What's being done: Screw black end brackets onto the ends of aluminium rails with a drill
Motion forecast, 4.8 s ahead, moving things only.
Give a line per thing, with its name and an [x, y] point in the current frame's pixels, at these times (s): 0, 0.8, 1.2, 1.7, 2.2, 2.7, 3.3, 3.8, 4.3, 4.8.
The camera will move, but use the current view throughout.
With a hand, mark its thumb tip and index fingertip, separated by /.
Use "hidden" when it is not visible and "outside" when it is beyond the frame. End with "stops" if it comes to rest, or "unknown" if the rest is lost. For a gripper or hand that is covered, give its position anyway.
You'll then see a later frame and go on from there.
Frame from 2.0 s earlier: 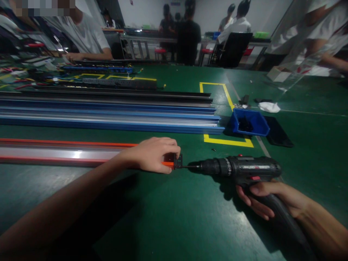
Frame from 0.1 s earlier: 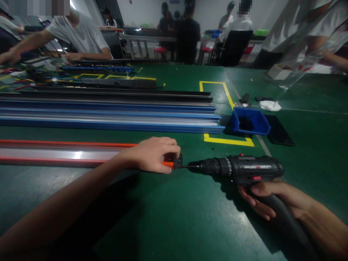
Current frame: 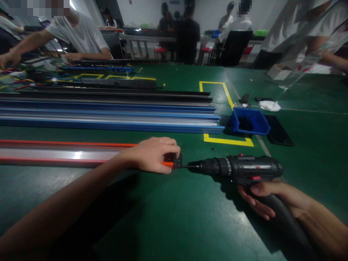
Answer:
right hand: [255, 190]/[249, 199] [255, 191]/[245, 196] [254, 190]/[247, 197] [255, 191]/[247, 197] [255, 190]/[243, 195] [255, 191]/[245, 196] [254, 190]/[242, 194] [254, 191]/[240, 195] [254, 192]/[244, 195] [255, 192]/[244, 195]

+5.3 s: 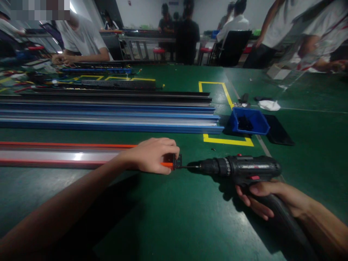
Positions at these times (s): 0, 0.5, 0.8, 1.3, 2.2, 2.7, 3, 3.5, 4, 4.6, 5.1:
right hand: [253, 191]/[240, 193] [253, 191]/[241, 195] [255, 192]/[246, 198] [253, 191]/[242, 195] [253, 191]/[244, 195] [252, 191]/[241, 194] [252, 191]/[242, 194] [251, 190]/[242, 194] [252, 191]/[240, 194] [251, 190]/[243, 194] [251, 190]/[240, 194]

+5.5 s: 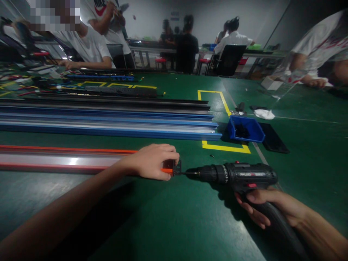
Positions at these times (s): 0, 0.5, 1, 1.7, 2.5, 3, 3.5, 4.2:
right hand: [250, 198]/[239, 202] [251, 198]/[241, 201] [250, 198]/[238, 200] [250, 198]/[241, 202] [249, 197]/[239, 201] [250, 199]/[240, 202] [248, 197]/[232, 198] [250, 205]/[239, 205]

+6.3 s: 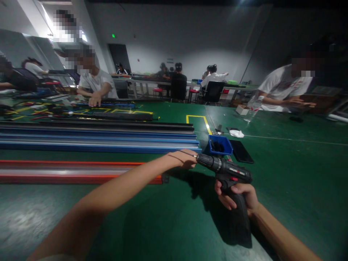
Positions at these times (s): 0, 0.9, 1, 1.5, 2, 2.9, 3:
black cordless drill: [231, 176] [221, 177] stops
small black screw: hidden [164, 156] [164, 155] [169, 161] stops
right hand: [233, 189]/[218, 186] [225, 188]/[211, 191] [224, 189]/[211, 191] [224, 192]/[210, 193] [225, 192]/[211, 193] [224, 191]/[210, 192] [224, 191]/[209, 191]

